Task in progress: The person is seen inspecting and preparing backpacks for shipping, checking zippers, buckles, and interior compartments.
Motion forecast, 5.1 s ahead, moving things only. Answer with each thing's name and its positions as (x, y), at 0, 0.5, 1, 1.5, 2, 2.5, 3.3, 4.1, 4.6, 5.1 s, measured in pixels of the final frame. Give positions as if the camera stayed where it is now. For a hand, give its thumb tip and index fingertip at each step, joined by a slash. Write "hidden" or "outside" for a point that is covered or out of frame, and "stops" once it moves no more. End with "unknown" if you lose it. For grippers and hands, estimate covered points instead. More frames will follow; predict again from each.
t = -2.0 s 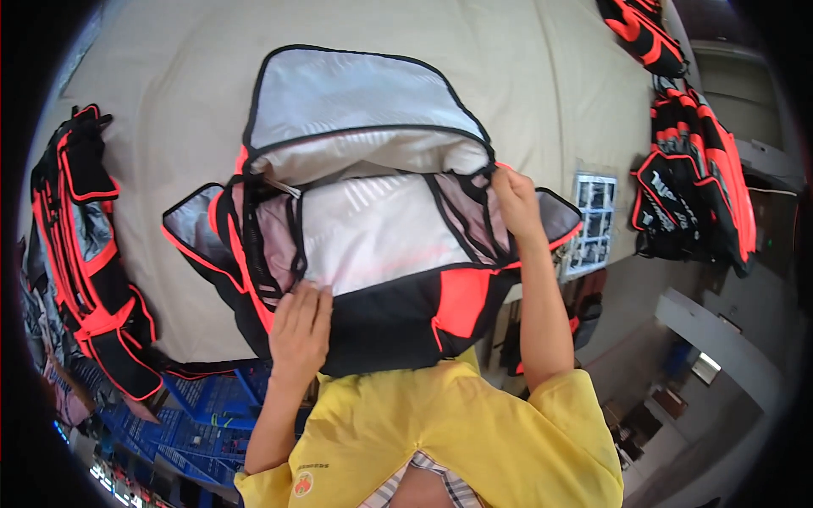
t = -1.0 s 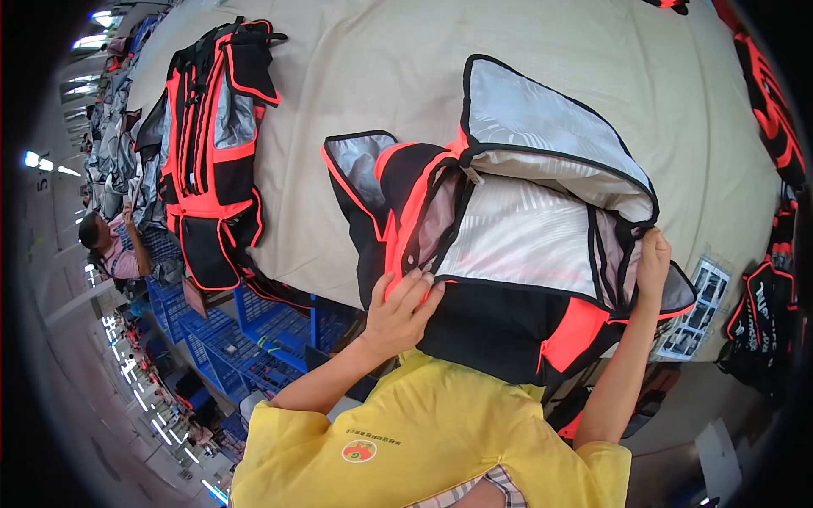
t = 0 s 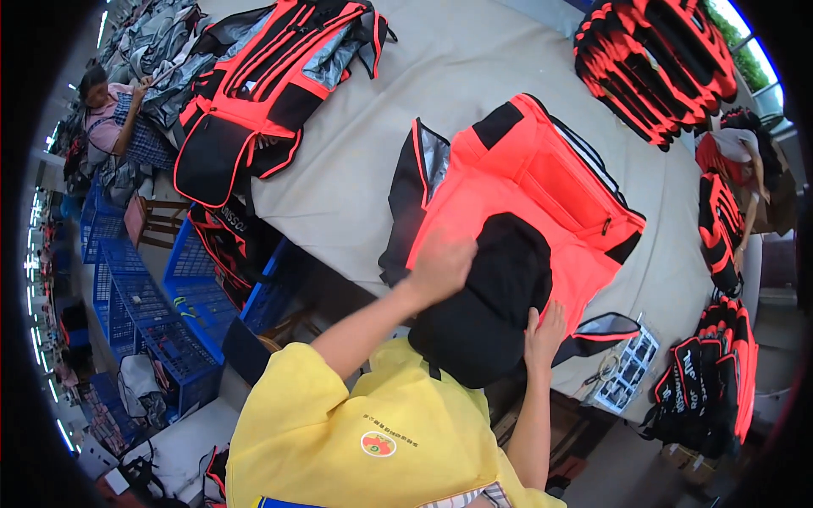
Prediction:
neon red and black backpack: (521, 229) (520, 243) (505, 220) (505, 216) (509, 247) (506, 241) (524, 239) (519, 229) (499, 203) (498, 202)
small metal thread snips: (592, 378) (592, 378) (592, 378) (592, 378) (592, 378) (593, 376) (479, 213) (461, 225) (470, 211) (447, 203)
left hand: (469, 262)/(467, 245) (436, 210)/(426, 199) (439, 219)/(441, 227) (439, 219)/(440, 221) (425, 221)/(424, 209) (412, 200)/(409, 195) (437, 204)/(436, 215) (442, 210)/(447, 213) (444, 224)/(455, 213) (446, 229)/(457, 216)
right hand: (530, 312)/(555, 301) (535, 340)/(552, 325) (445, 230)/(455, 217) (445, 218)/(451, 221) (575, 344)/(567, 343) (584, 377)/(583, 382) (465, 207)/(475, 201) (440, 225)/(462, 217) (476, 222)/(479, 217) (451, 220)/(461, 213)

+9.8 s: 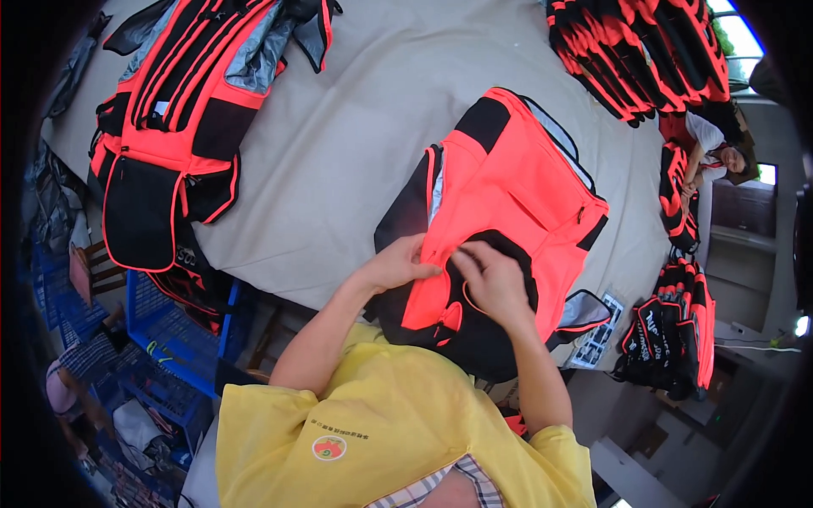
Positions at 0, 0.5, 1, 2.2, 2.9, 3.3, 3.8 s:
small metal thread snips: (467, 257) (456, 257) (455, 274) (458, 259) (440, 251) (469, 257) (455, 246)
left hand: (442, 271)/(451, 245) (440, 272)/(452, 248) (436, 275)/(438, 247) (422, 240)/(422, 247) (420, 240)/(419, 242) (372, 248)/(367, 249) (428, 253)/(428, 240)
right hand: (461, 257)/(465, 249) (447, 260)/(454, 252) (439, 273)/(443, 278) (456, 266)/(468, 250) (440, 261)/(451, 258) (468, 266)/(475, 256) (435, 251)/(440, 257)

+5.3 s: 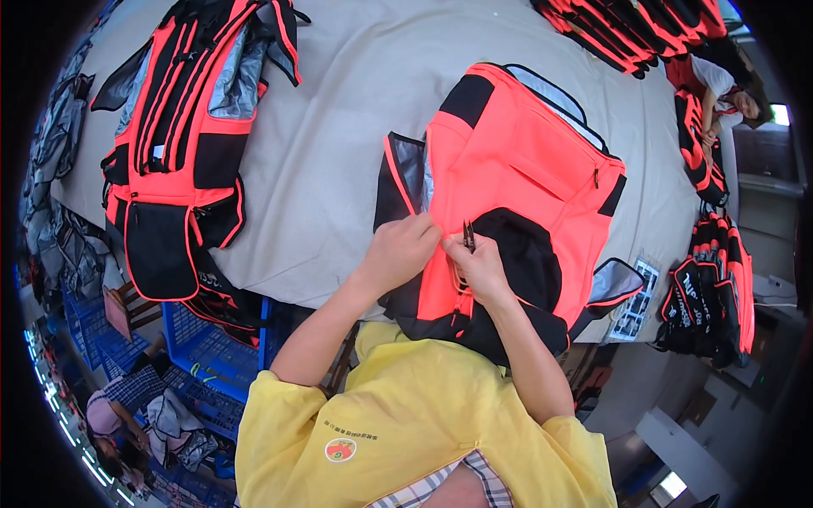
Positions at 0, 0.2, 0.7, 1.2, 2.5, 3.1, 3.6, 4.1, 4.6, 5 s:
small metal thread snips: (469, 236) (470, 238) (469, 238) (451, 245) (468, 240) (471, 237) (472, 252) (466, 252) (492, 232) (464, 258)
left hand: (434, 238)/(434, 233) (434, 235)/(434, 232) (432, 237)/(430, 228) (431, 233)/(429, 230) (364, 210)/(369, 213) (432, 239)/(440, 242) (440, 249)/(446, 251) (451, 263)/(452, 251) (458, 252)/(457, 252) (455, 256)/(457, 256)
right hand: (446, 240)/(450, 253) (448, 239)/(451, 252) (448, 243)/(447, 249) (451, 253)/(460, 239) (466, 246)/(471, 241) (454, 240)/(456, 243) (460, 255)/(470, 234) (459, 253)/(463, 246) (474, 245)/(476, 254) (459, 254)/(458, 241)

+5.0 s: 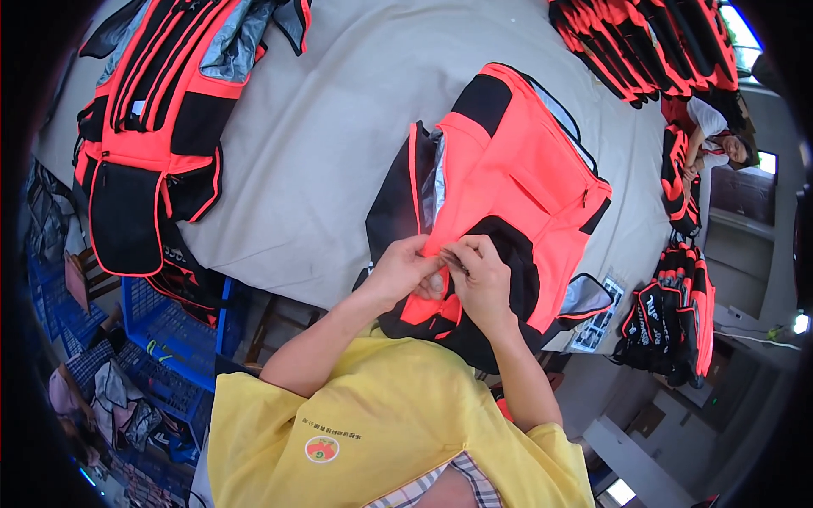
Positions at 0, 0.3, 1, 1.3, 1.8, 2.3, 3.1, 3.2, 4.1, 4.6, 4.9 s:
right hand: (449, 257)/(451, 244) (439, 274)/(444, 268) (454, 270)/(460, 252) (455, 267)/(459, 250) (456, 267)/(460, 252) (456, 266)/(460, 255) (445, 257)/(449, 240) (446, 254)/(449, 243) (457, 262)/(462, 248) stops

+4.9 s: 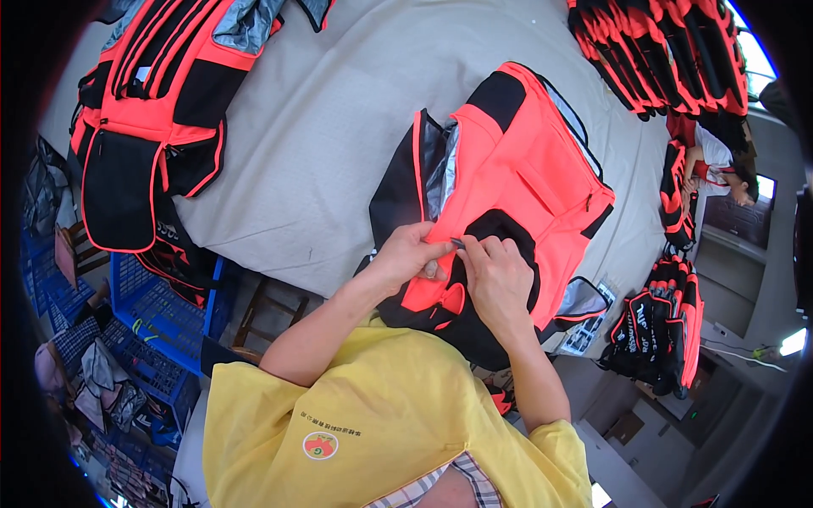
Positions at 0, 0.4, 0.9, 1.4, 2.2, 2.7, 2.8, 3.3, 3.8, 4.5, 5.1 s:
neon red and black backpack: (495, 212) (495, 212) (494, 212) (493, 212) (508, 230) (502, 234) (508, 239) (519, 250) (532, 312) (507, 261) (620, 399)
small metal thread snips: (457, 244) (458, 243) (457, 243) (482, 241) hidden hidden hidden hidden hidden hidden hidden
left hand: (451, 246)/(452, 243) (449, 244)/(449, 244) (450, 244)/(452, 243) (450, 245)/(450, 243) (423, 208)/(420, 223) (417, 245)/(416, 228) (427, 246)/(422, 222) (390, 308)/(382, 287) (495, 321)/(500, 311) (490, 317)/(494, 307) (546, 441)/(562, 423)
right hand: (465, 254)/(469, 239) (465, 254)/(469, 239) (463, 253)/(469, 240) (471, 241)/(481, 225) (579, 403)/(580, 400) (574, 373)/(576, 372) (562, 354)/(566, 350) (570, 301)/(575, 293) (533, 291)/(544, 284) (465, 346)/(452, 331) (605, 410)/(631, 366)

